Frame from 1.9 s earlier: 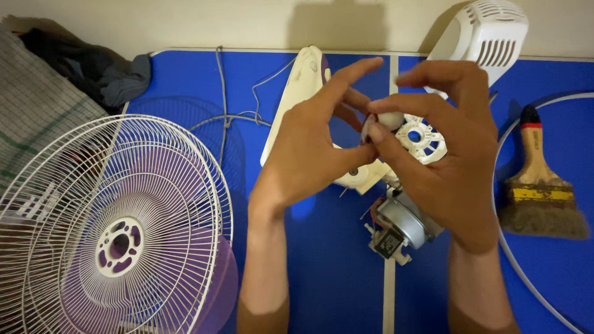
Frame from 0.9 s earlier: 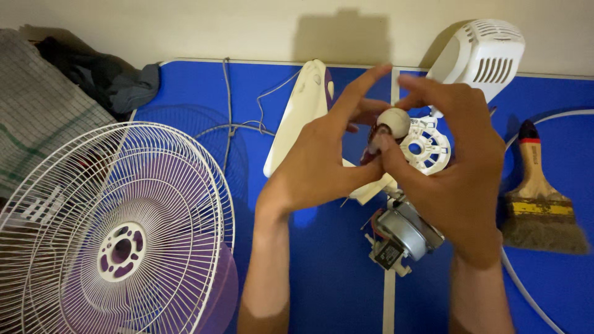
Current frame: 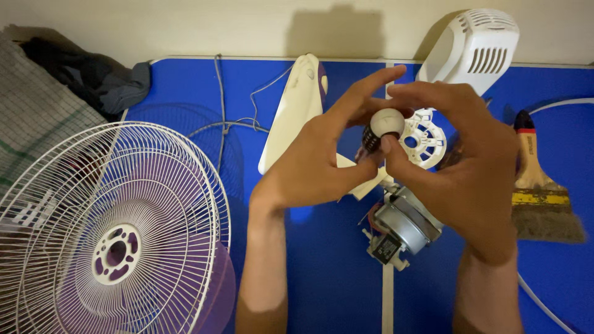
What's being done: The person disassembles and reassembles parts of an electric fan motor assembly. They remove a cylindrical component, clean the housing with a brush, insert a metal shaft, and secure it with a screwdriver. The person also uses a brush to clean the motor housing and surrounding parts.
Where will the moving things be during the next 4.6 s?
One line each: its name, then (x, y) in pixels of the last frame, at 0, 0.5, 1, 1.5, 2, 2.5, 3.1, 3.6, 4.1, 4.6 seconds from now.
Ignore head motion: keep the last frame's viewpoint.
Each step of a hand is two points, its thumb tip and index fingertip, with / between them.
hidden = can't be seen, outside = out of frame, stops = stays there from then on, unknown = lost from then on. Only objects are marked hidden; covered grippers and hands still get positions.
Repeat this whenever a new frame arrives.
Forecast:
left hand: (385, 161)/(392, 78) (389, 167)/(394, 76) (389, 166)/(396, 77) (382, 162)/(386, 72) (384, 160)/(381, 63) (390, 157)/(395, 63) (389, 158)/(391, 66) (392, 157)/(393, 58) (394, 167)/(399, 51) (359, 197)/(364, 127)
right hand: (388, 143)/(403, 98) (379, 158)/(389, 120) (370, 155)/(383, 125) (401, 144)/(390, 109) (392, 147)/(400, 100) (373, 149)/(390, 105) (370, 149)/(389, 112) (396, 142)/(399, 107) (393, 138)/(398, 100) (371, 137)/(382, 109)

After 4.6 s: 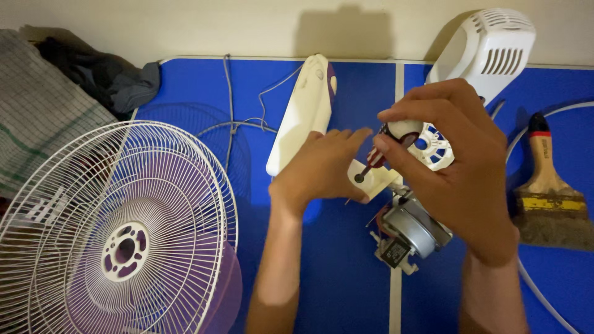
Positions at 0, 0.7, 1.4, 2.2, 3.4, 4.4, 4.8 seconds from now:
screwdriver with stars-and-stripes handle: (388, 144) (381, 140) (378, 136) (381, 142) (377, 143) (374, 149) (387, 142)
left hand: (365, 200)/(371, 130) (356, 205)/(360, 177) (354, 210)/(353, 184) (358, 209)/(358, 180) (358, 211)/(362, 178) (361, 204)/(364, 171) (355, 208)/(346, 182)
right hand: (376, 140)/(388, 112) (362, 143)/(373, 105) (371, 146)/(372, 105) (365, 146)/(370, 113) (383, 141)/(377, 110) (375, 157)/(364, 129) (377, 147)/(374, 110)

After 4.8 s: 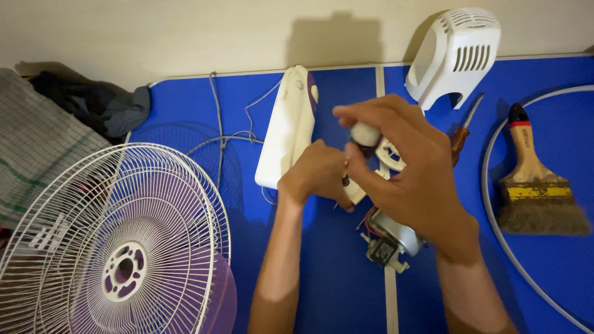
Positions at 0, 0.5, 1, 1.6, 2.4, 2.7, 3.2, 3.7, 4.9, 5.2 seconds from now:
screwdriver with stars-and-stripes handle: (360, 146) (358, 136) (344, 138) (349, 137) (365, 141) (353, 145) (407, 126) (525, 128) (456, 189) (456, 189)
white plastic fan base with neck: (287, 130) (286, 110) (286, 110) (286, 110) (286, 124) (287, 124) (286, 133) (286, 132) (283, 123) (285, 129)
left hand: (345, 211)/(335, 185) (352, 181)/(334, 86) (355, 165)/(358, 81) (356, 164)/(349, 67) (326, 180)/(343, 150) (331, 185)/(339, 157) (347, 215)/(350, 180) (347, 215)/(356, 174) (334, 191)/(336, 166) (336, 186)/(341, 184)
right hand: (352, 151)/(344, 116) (345, 154)/(358, 93) (348, 149)/(351, 106) (353, 143)/(357, 108) (365, 124)/(382, 102) (338, 147)/(349, 101) (417, 101)/(430, 62) (558, 80)/(563, 55) (468, 148)/(480, 145) (427, 149)/(433, 144)

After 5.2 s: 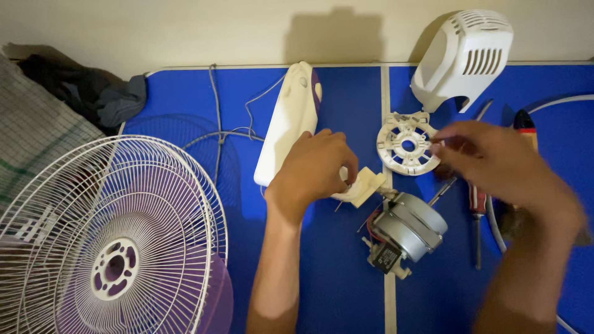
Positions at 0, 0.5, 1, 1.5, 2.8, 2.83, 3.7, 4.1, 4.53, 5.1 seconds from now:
metal pivot bolt: (347, 183) (347, 183) (347, 183) hidden hidden hidden hidden (350, 191) (379, 163) (378, 160)
left hand: (341, 184)/(346, 182) (343, 181)/(347, 179) (338, 188)/(344, 187) (352, 218)/(368, 171) (349, 213)/(363, 168) (349, 212)/(361, 167) (349, 214)/(353, 169) (354, 211)/(361, 165) (377, 172)/(375, 164) (359, 158)/(357, 150)
right hand: (435, 149)/(440, 144) (365, 179)/(363, 168) (455, 146)/(459, 142) (475, 148)/(484, 143) (374, 170)/(374, 148) (373, 173)/(372, 150) (354, 191)/(361, 183) (362, 193)/(368, 178) (388, 162)/(393, 150) (388, 159)/(397, 150)

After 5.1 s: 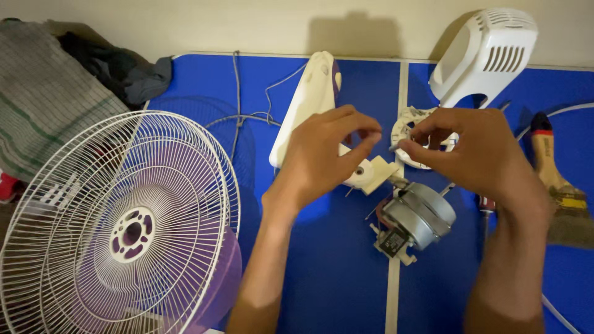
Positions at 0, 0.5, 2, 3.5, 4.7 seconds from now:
metal pivot bolt: (394, 148) (401, 151) (403, 154) (406, 101) (413, 107)
small metal nut: hidden hidden (336, 197) (395, 95) (403, 99)
left hand: (377, 140)/(376, 132) (348, 206)/(339, 198) (340, 201)/(337, 192) (389, 109)/(396, 84) (394, 113)/(399, 86)
right hand: (406, 147)/(415, 140) (411, 149)/(412, 139) (413, 154)/(410, 144) (424, 107)/(414, 126) (421, 123)/(420, 108)

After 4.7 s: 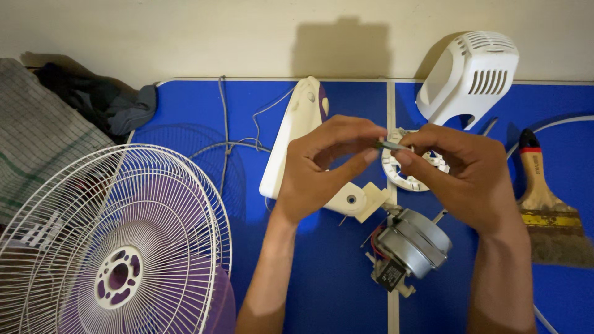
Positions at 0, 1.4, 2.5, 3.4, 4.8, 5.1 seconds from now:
metal pivot bolt: (392, 146) (396, 152) (394, 151) (390, 152) (453, 145) (431, 153)
left hand: (373, 156)/(376, 129) (380, 157)/(378, 126) (377, 160)/(380, 127) (372, 145)/(381, 135) (333, 122)/(337, 115) (354, 145)/(354, 139)
right hand: (402, 159)/(399, 144) (399, 166)/(405, 157) (397, 165)/(402, 153) (385, 161)/(389, 146) (462, 143)/(465, 139) (428, 161)/(429, 152)

